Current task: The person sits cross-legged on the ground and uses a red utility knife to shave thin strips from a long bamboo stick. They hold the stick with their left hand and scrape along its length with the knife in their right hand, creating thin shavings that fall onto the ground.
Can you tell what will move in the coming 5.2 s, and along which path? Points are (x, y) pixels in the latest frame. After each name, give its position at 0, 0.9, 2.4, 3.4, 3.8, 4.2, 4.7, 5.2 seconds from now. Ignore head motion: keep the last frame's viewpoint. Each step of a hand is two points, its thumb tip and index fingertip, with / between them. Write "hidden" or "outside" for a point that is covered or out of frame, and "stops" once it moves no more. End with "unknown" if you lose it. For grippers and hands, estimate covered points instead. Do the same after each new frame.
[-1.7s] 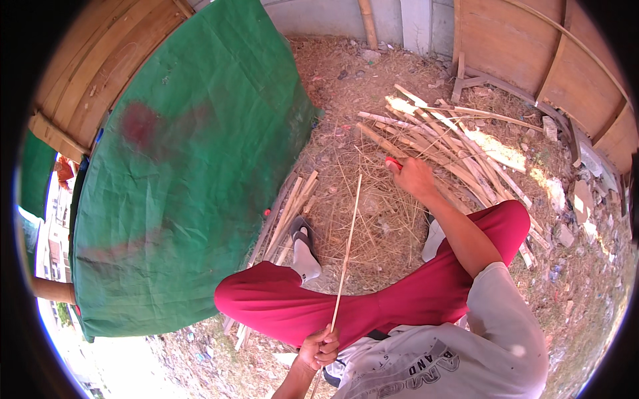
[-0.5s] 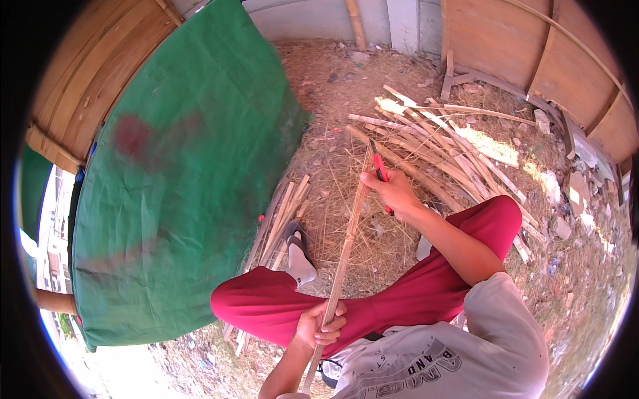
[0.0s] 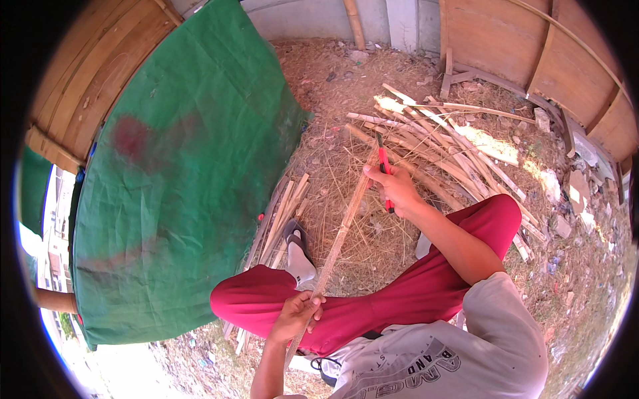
long thin bamboo stick: (332, 257) (316, 214) (320, 260) (306, 260) (280, 241) (296, 199) (264, 122) (346, 103)
red utility knife: (385, 170) (351, 206) (339, 216) (375, 164) (364, 195) (405, 157) (419, 144) (372, 192)
left hand: (318, 299)/(323, 301) (307, 279)/(301, 274) (321, 286)/(329, 296) (295, 291)/(290, 285) (279, 238)/(278, 233) (268, 235)/(266, 235) (321, 246)/(306, 247) (380, 228)/(371, 216)
right hand: (366, 167)/(369, 178) (352, 210)/(351, 200) (339, 224)/(343, 210) (360, 180)/(369, 167) (370, 199)/(365, 188) (404, 165)/(405, 156) (400, 163)/(409, 153) (347, 197)/(358, 195)

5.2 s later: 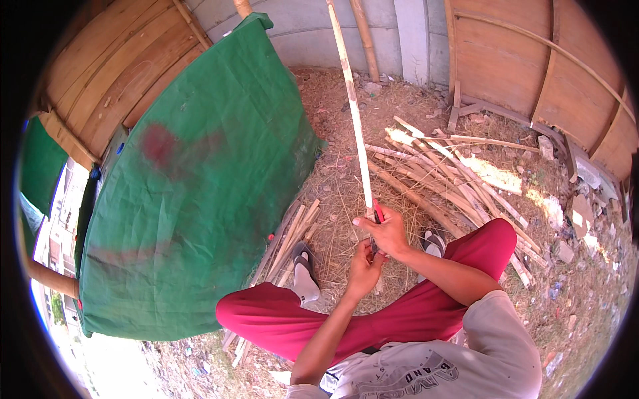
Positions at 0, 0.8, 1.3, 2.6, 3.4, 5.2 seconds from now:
long thin bamboo stick: (358, 135) (342, 171) (339, 194) (356, 251) (345, 292) (358, 281)
red utility knife: (378, 217) (359, 228) (351, 239) (388, 184) (394, 187) (394, 184)
left hand: (384, 251)/(377, 241) (332, 264)/(341, 273) (326, 273)/(339, 285) (313, 353)/(321, 365) outside/(292, 398) outside
right hand: (355, 221)/(365, 220) (356, 233)/(358, 223) (350, 244)/(356, 234) (382, 185)/(388, 185) (388, 188)/(395, 185) (390, 186)/(400, 186)

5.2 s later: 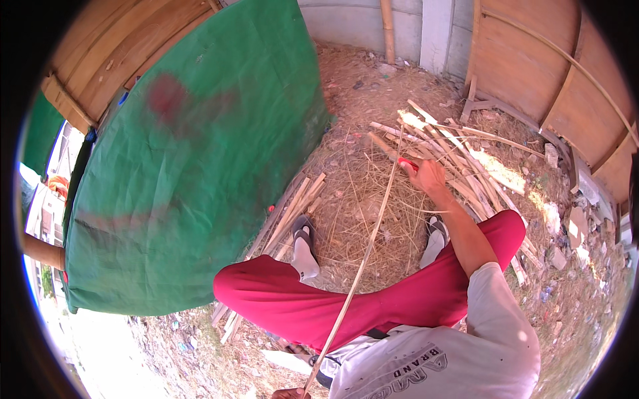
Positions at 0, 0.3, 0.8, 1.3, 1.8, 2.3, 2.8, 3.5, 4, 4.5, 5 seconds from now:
long thin bamboo stick: (365, 259) (367, 258) (370, 270) (363, 268) (363, 257) (345, 251) (322, 197) (348, 175) (349, 171) stops
red utility knife: (408, 165) (411, 166) (421, 158) (419, 149) (422, 133) (423, 147) (414, 165) (397, 188) stops
left hand: (301, 390)/(302, 397) (301, 393)/(303, 392) outside outside outside (280, 383)/(281, 385) (295, 329)/(302, 337) (321, 307)/(327, 311) (324, 306)/(326, 307) (322, 308)/(324, 308) (327, 302)/(327, 300)
right hand: (405, 165)/(414, 167) (407, 166)/(415, 165) (420, 158)/(431, 164) (417, 149)/(429, 154) (417, 128)/(419, 139) (419, 153)/(432, 149) (408, 165)/(414, 167) (392, 188)/(394, 189) stops

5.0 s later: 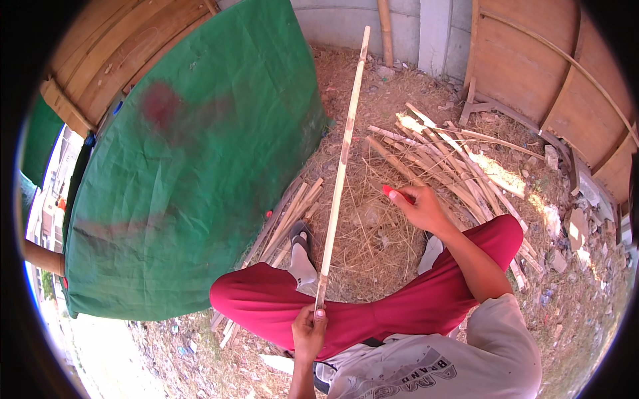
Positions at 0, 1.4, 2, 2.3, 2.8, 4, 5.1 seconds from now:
long thin bamboo stick: (340, 178) (358, 181) (355, 181) (353, 180) (350, 180) (336, 197) (342, 210)
red utility knife: (397, 194) (394, 198) (393, 198) (392, 198) (394, 199) (347, 244) (351, 224)
left hand: (323, 310)/(323, 308) (333, 314)/(335, 311) (331, 317)/(331, 313) (331, 317)/(331, 313) (330, 317)/(331, 313) (318, 323)/(324, 320) (326, 330)/(332, 333)
right hand: (392, 195)/(394, 196) (389, 199)/(392, 200) (388, 200)/(390, 200) (388, 200)/(391, 200) (389, 201)/(391, 201) (343, 250)/(347, 241) (349, 233)/(357, 225)

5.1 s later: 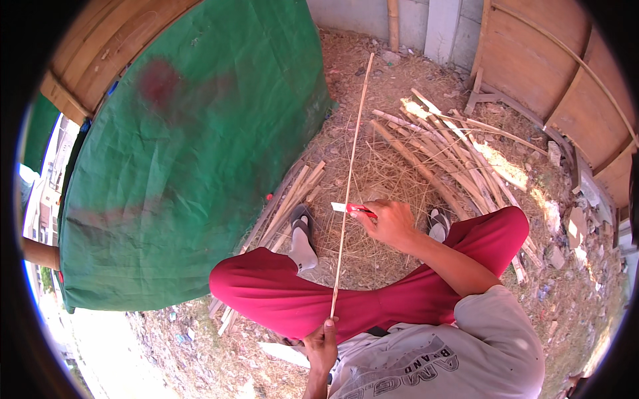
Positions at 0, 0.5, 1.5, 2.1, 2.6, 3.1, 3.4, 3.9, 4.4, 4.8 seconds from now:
long thin bamboo stick: (347, 195) (365, 218) (366, 239) (344, 256) (326, 238) (328, 207) (345, 208) (373, 220) (381, 218) (383, 219)
red utility knife: (357, 209) (392, 165) (410, 140) (465, 128) (439, 160) (432, 137) (451, 128) (452, 124) (457, 121) (460, 122)
left hand: (329, 319)/(336, 322) (323, 348)/(328, 350) (308, 367)/(311, 367) (277, 389)/(280, 383) (276, 366)/(283, 367) (272, 355)/(287, 360) (271, 359)/(280, 369) (272, 363)/(279, 372) (275, 367)/(281, 374) (280, 365)/(284, 370)
right hand: (355, 219)/(364, 210) (387, 167)/(394, 170) (410, 138)/(423, 144) (460, 128)/(472, 133) (434, 171)/(451, 173) (429, 137)/(428, 153) (440, 115)/(431, 127) (441, 109)/(433, 116) (441, 114)/(440, 118) (444, 115)/(446, 120)

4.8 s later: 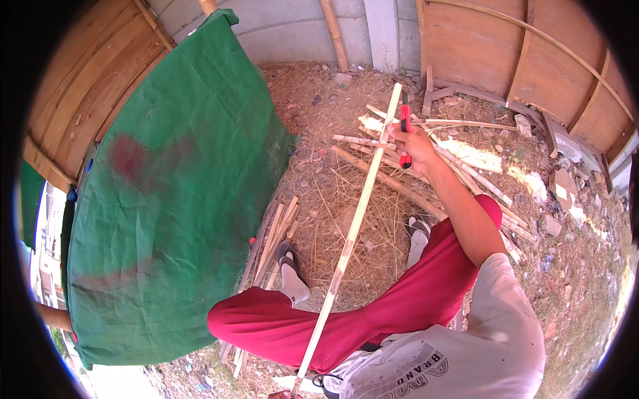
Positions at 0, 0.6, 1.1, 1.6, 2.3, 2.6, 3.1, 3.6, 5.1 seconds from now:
long thin bamboo stick: (348, 242) (350, 233) (334, 228) (226, 241) hidden hidden hidden hidden hidden
red utility knife: (405, 130) (416, 124) (435, 115) (500, 132) (496, 240) (489, 260) (476, 287) (465, 308) (472, 320)
left hand: (290, 394)/(296, 398) (287, 385)/(291, 386) (247, 369)/(256, 373) (189, 344)/(191, 345) (206, 328)/(201, 328) (292, 306)/(258, 296) (259, 277)/(241, 265) (272, 273)/(263, 265) (274, 268)/(265, 261)
right hand: (389, 128)/(391, 132) (399, 118)/(400, 122) (426, 98)/(420, 102) (499, 111)/(494, 122) (497, 228)/(493, 235) (464, 264)/(459, 265) (458, 261)/(454, 263) (458, 309)/(462, 315) (466, 324)/(468, 327)

